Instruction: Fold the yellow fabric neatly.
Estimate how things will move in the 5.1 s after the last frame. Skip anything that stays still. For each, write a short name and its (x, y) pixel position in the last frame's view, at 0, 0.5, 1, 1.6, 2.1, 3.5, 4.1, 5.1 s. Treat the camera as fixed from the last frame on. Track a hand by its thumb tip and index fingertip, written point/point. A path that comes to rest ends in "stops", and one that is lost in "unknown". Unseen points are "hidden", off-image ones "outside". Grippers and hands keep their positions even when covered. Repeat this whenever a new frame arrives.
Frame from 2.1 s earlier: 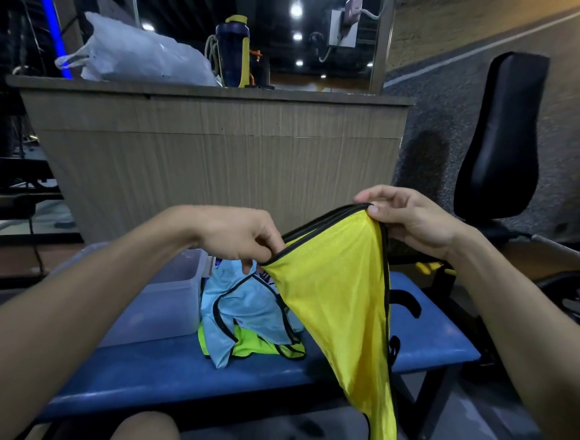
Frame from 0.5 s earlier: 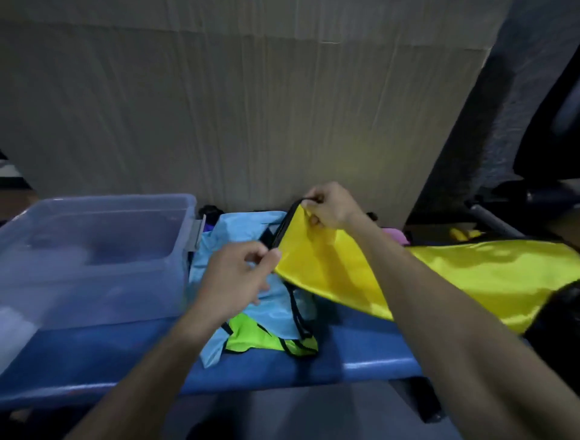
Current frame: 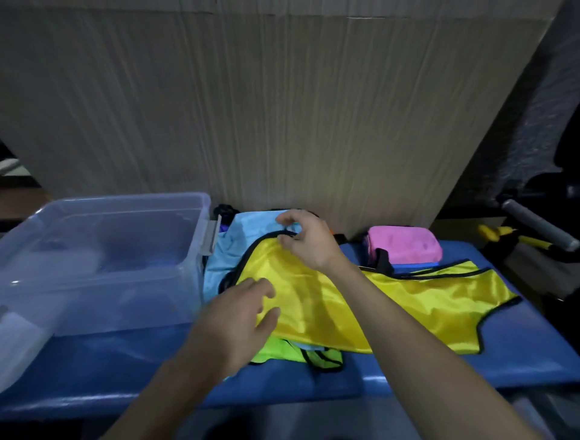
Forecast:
yellow fabric vest with black trim: (372, 304) (338, 289) (332, 298) (325, 299) (332, 297) (444, 340) (378, 333) (370, 332)
left hand: (279, 305)/(275, 295) (382, 329)/(374, 320) (388, 313)/(382, 298) (387, 313)/(384, 292) (415, 363)/(410, 351) (464, 341)/(463, 314) (338, 266)/(349, 271) (337, 262)/(333, 265)
right hand: (281, 239)/(278, 224) (498, 283)/(505, 280) (493, 264)/(497, 274) (472, 260)/(486, 267) (473, 263)/(487, 273) outside (368, 257)/(370, 258) (365, 272)/(364, 276)

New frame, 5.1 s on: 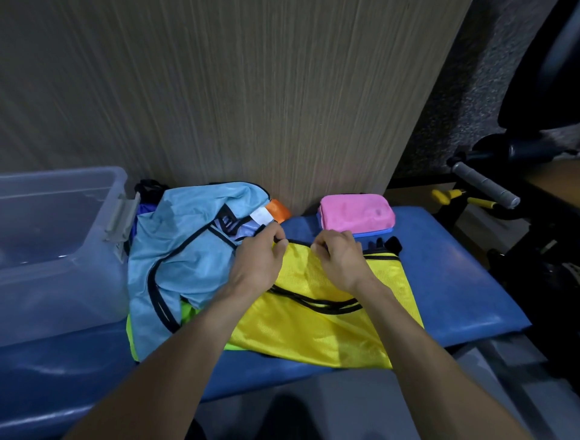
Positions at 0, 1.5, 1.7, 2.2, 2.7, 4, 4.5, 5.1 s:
yellow fabric vest with black trim: (322, 308) (333, 311) (327, 303) (384, 308) (374, 306) (374, 307) (360, 311) (330, 289)
left hand: (284, 237)/(280, 240) (344, 274)/(342, 255) (368, 333)/(352, 280) (369, 293)/(353, 260) (319, 255)/(302, 266) (408, 302)/(389, 263) (366, 271)/(374, 259) (303, 259)/(312, 262)
right hand: (316, 245)/(315, 249) (386, 289)/(419, 305) (377, 278)/(390, 298) (443, 281)/(455, 292) (441, 274)/(452, 286) (434, 302)/(443, 312) (385, 274)/(387, 264) (297, 324)/(301, 294)

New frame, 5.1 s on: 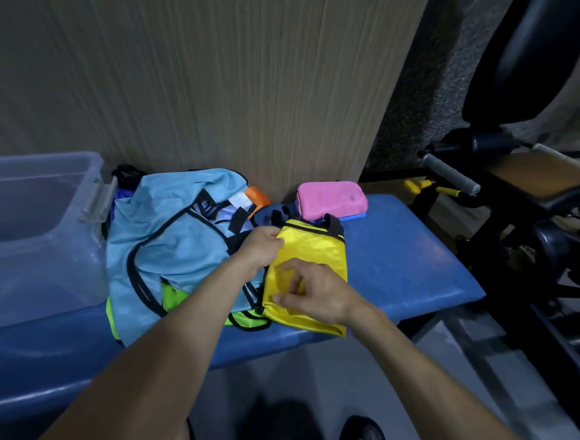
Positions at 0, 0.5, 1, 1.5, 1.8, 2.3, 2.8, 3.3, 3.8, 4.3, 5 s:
yellow fabric vest with black trim: (306, 268) (307, 273) (309, 279) (310, 266) (331, 243) (317, 267) (311, 264) (313, 266) (315, 267) (319, 269) (315, 261)
left hand: (281, 241)/(290, 244) (287, 242)/(279, 224) (287, 331)/(283, 319) (292, 317)/(295, 290) (305, 232)/(305, 230) (293, 233)/(295, 235) (282, 231)/(285, 236) (284, 231)/(285, 236) (294, 264)/(272, 243) (301, 261)/(303, 243) (319, 305)/(326, 302)
right hand: (274, 298)/(279, 272) (308, 334)/(321, 324) (341, 336)/(335, 325) (343, 298)/(337, 289) (380, 216)/(380, 226) (333, 246)/(343, 238) (340, 304)/(341, 283) (348, 298)/(356, 292) (349, 293)/(363, 292) (366, 324)/(349, 281) (340, 300)/(344, 302)

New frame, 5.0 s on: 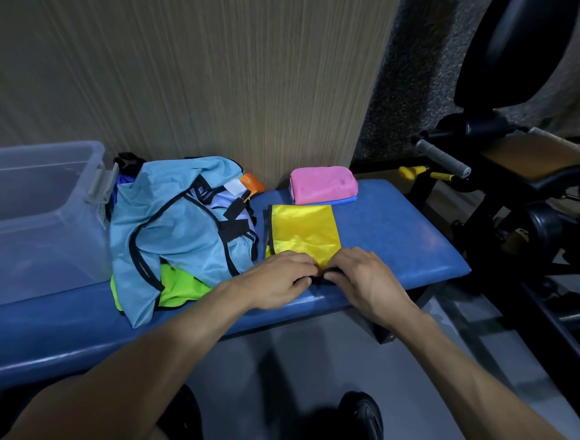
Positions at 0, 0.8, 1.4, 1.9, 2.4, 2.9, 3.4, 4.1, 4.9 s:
yellow fabric vest with black trim: (304, 238) (303, 242) (302, 245) (301, 242) (302, 244) (302, 242) (302, 244) (302, 246) (306, 255)
left hand: (308, 278)/(315, 277) (261, 247)/(280, 245) (289, 307)/(267, 290) (272, 291)/(278, 283) (279, 255)/(270, 262) (286, 252)/(291, 246) (284, 270)/(289, 258) (282, 262)/(268, 267) (283, 229)/(264, 260)
right hand: (326, 272)/(330, 274) (326, 264)/(327, 270) (305, 288)/(305, 260) (305, 289)/(295, 264) (306, 294)/(296, 268) (305, 290)/(297, 266) (327, 295)/(318, 270) (331, 289)/(324, 265) (334, 255)/(326, 249)

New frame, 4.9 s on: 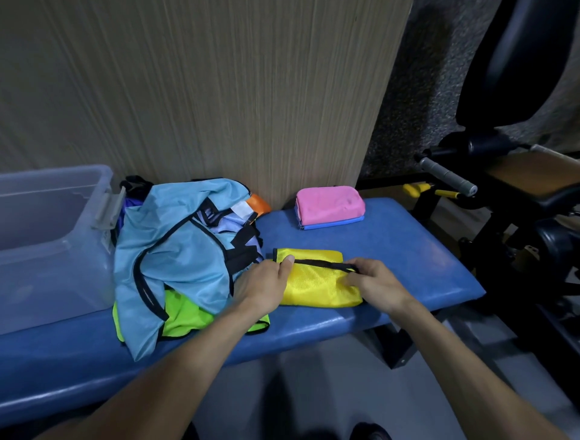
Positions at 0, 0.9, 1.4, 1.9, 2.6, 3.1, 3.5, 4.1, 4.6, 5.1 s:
yellow fabric vest with black trim: (315, 279) (306, 289) (310, 293) (302, 286) (309, 287) (308, 282) (309, 287) (313, 284) stops
left hand: (291, 253)/(272, 286) (278, 279)/(265, 312) (302, 317)/(271, 320) (281, 282)/(260, 302) (268, 266)/(269, 273) (268, 254)/(277, 249) (255, 264)/(270, 256) (321, 302)/(319, 263) (314, 313)/(318, 267) (304, 304)/(312, 265)
right hand: (344, 279)/(336, 273) (338, 270)/(338, 286) (339, 266)/(339, 270) (329, 253)/(329, 259) (332, 257)/(336, 261) (332, 263)/(334, 263) (335, 261)/(333, 262) (329, 254)/(326, 255) (357, 269)/(323, 242) (330, 289)/(316, 263)

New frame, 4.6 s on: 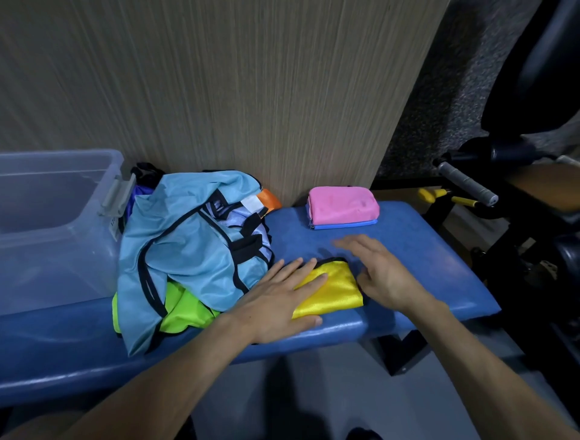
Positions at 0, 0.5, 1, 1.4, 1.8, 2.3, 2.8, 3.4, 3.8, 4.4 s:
yellow fabric vest with black trim: (322, 289) (322, 286) (317, 269) (321, 269) (318, 270) (315, 272) (321, 272) (327, 272) (325, 269) (332, 271)
left hand: (320, 318)/(328, 270) (311, 308)/(322, 267) (298, 254)/(293, 256) (300, 254)/(295, 243) (312, 284)/(308, 262) (309, 283)/(310, 261) (303, 293)/(305, 286) (316, 286)/(304, 258) (314, 289)/(299, 257) (307, 293)/(314, 267)
right hand: (368, 275)/(335, 244) (339, 294)/(326, 266) (340, 253)/(339, 273) (351, 250)/(352, 267) (326, 287)/(323, 266) (328, 269)/(325, 266) (341, 287)/(344, 286) (340, 289)/(358, 293) (345, 284)/(362, 276) (353, 290)/(351, 261)

